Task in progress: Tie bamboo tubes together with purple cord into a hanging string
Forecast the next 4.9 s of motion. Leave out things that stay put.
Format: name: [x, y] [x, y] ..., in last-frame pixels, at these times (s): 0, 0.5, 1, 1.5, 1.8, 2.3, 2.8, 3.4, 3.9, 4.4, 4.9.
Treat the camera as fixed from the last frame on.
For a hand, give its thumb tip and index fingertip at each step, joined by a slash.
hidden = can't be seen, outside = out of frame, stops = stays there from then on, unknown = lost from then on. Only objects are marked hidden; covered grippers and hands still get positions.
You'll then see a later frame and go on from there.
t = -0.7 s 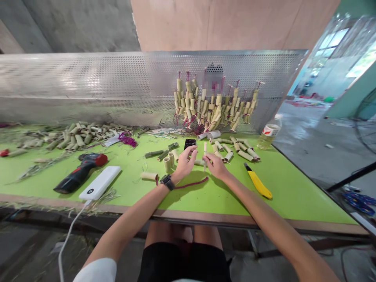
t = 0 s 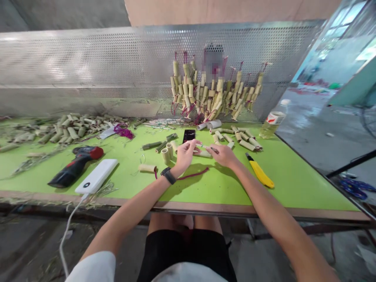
yellow utility knife: [260, 172] [260, 172] [260, 172] [260, 172] [260, 172] [260, 172] [260, 172] hidden hidden [261, 173] [235, 171]
clear and green chopstick wrapper: [209, 150] [221, 153] [232, 157] [242, 160] [245, 175] [225, 192] [200, 184] [188, 198] hidden hidden hidden
wooden chopstick: [203, 146] [200, 142] [208, 162] [212, 162] [212, 162] [211, 160] [214, 159] [213, 142] [217, 147] [218, 157] [222, 166]
wooden chopstick: hidden [200, 143] [185, 154] [185, 157] [185, 158] [184, 159] [189, 149] [188, 131] [176, 126] stops
purple cord: [188, 175] [188, 175] [188, 175] [188, 175] [188, 175] [188, 175] [188, 175] [188, 175] [188, 175] [158, 177] [162, 175]
left hand: [196, 139]/[200, 144] [187, 134]/[191, 138] [210, 163]/[212, 162] [209, 162]/[213, 163] [208, 164]/[215, 163] [209, 160]/[212, 160] [210, 158]/[212, 158] [203, 146]/[209, 144] [214, 150]/[215, 149] [214, 158]/[215, 162] [216, 165]/[215, 169]
right hand: [205, 148]/[210, 156] [246, 134]/[251, 133] [205, 158]/[203, 153] [223, 153]/[226, 143] [233, 163]/[236, 162] [217, 170]/[227, 172] [209, 167]/[210, 164] [220, 139]/[220, 142] [218, 147]/[214, 146] [245, 156]/[254, 159] [241, 173]/[238, 177]

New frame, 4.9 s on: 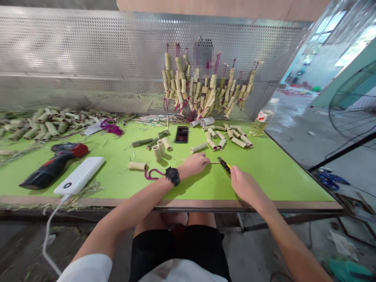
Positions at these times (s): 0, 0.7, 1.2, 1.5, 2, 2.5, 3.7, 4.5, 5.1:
yellow utility knife: [227, 168] [216, 169] [217, 170] [217, 168] [218, 168] [218, 167] [219, 169] [223, 170] [220, 168]
wooden chopstick: [214, 163] [212, 163] [213, 164] [213, 163] [213, 163] [213, 162] [213, 162] [213, 152] [213, 151]
left hand: [208, 162]/[207, 166] [208, 163]/[208, 168] [206, 164]/[206, 167] [204, 164]/[205, 167] [202, 164]/[206, 166] [203, 164]/[206, 167] [202, 162]/[205, 166] [206, 155]/[210, 153] [206, 155]/[209, 154]
right hand: [232, 169]/[229, 174] [218, 180]/[218, 167] [221, 183]/[219, 169] [222, 179]/[219, 166] [223, 177]/[219, 166] [222, 174]/[218, 166] [222, 176]/[221, 168] [224, 175]/[224, 164] [220, 174]/[221, 164]

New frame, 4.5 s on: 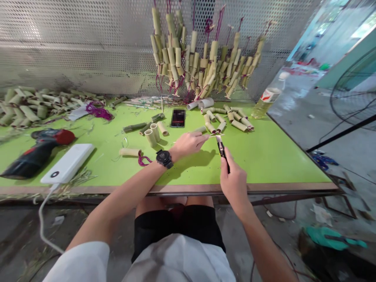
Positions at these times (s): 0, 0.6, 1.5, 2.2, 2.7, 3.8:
yellow utility knife: [223, 154] [220, 153] [211, 150] stops
wooden chopstick: [212, 136] [212, 135] [206, 144] [208, 145] stops
left hand: [204, 139]/[209, 138] [204, 139]/[208, 138] [196, 147]/[200, 149] [197, 148]/[199, 150] stops
right hand: [223, 160]/[224, 149] [219, 159]/[220, 148] [216, 158]/[213, 148] [217, 160]/[214, 149] [217, 158]/[213, 148] [214, 156]/[212, 148]

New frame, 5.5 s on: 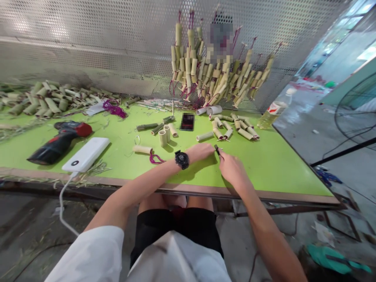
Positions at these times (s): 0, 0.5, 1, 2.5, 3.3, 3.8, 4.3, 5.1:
yellow utility knife: [219, 153] [219, 153] [219, 153] [220, 155] [223, 156] [224, 160] [242, 149] [246, 157]
wooden chopstick: hidden [215, 149] [215, 150] [216, 150] [218, 149] [219, 148] [220, 143] [205, 141]
purple cord: [156, 158] [156, 158] [156, 158] [156, 158] [156, 158] [156, 158] [154, 157] [117, 170]
right hand: [223, 159]/[219, 152] [223, 158]/[219, 151] [224, 158]/[219, 151] [224, 160]/[221, 152] [226, 161]/[223, 154] [227, 166]/[224, 159] [244, 156]/[243, 149] [209, 142]/[208, 145]

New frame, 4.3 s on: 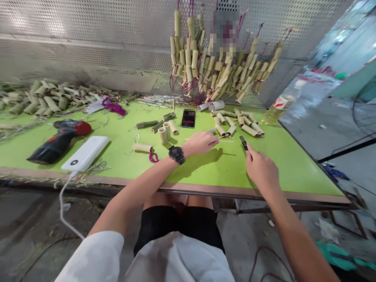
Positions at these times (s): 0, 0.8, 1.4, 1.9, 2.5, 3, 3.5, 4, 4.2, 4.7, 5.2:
wooden chopstick: [223, 140] [207, 138] [207, 139] [204, 141] [204, 143] [203, 142] [205, 142] stops
purple cord: [153, 156] [115, 171] stops
left hand: [217, 142]/[216, 145] [204, 139]/[201, 142] [204, 139]/[202, 141] [203, 141]/[200, 146] [199, 142]/[198, 145] [201, 142]/[198, 145] [204, 142]/[200, 147] [203, 142]/[199, 146] [204, 140]/[201, 143] [205, 139]/[204, 143] [202, 140]/[200, 146]
right hand: [248, 154]/[246, 146] [211, 140]/[210, 143] [210, 139]/[210, 141] [207, 142]/[203, 143] [207, 142]/[203, 144] [205, 143]/[203, 143] [207, 143]/[204, 143] [207, 142]/[204, 142] [208, 141]/[203, 140] [211, 140]/[205, 140] [207, 141]/[201, 143]

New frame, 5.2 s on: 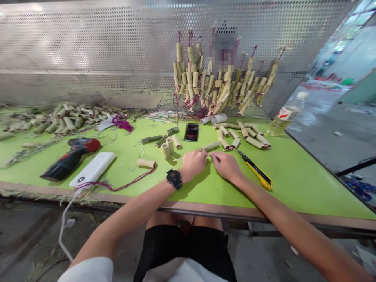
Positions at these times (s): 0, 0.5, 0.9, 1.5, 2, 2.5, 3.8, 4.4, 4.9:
wooden chopstick: [209, 155] [209, 154] [209, 152] [209, 148] [210, 155] [210, 174] [196, 150] hidden hidden
left hand: [205, 155]/[204, 160] [204, 155]/[204, 160] [205, 153]/[206, 158] [207, 149]/[209, 154] [207, 157]/[202, 164] [208, 177]/[204, 182] [206, 171]/[207, 172] [212, 132]/[213, 131] [222, 117]/[223, 116]
right hand: [210, 155]/[204, 157] [209, 155]/[204, 159] [209, 154]/[205, 158] [209, 151]/[204, 148] [214, 156]/[209, 158] [216, 179]/[219, 184] [217, 159]/[215, 161] [227, 147]/[229, 156] [225, 147]/[228, 157]

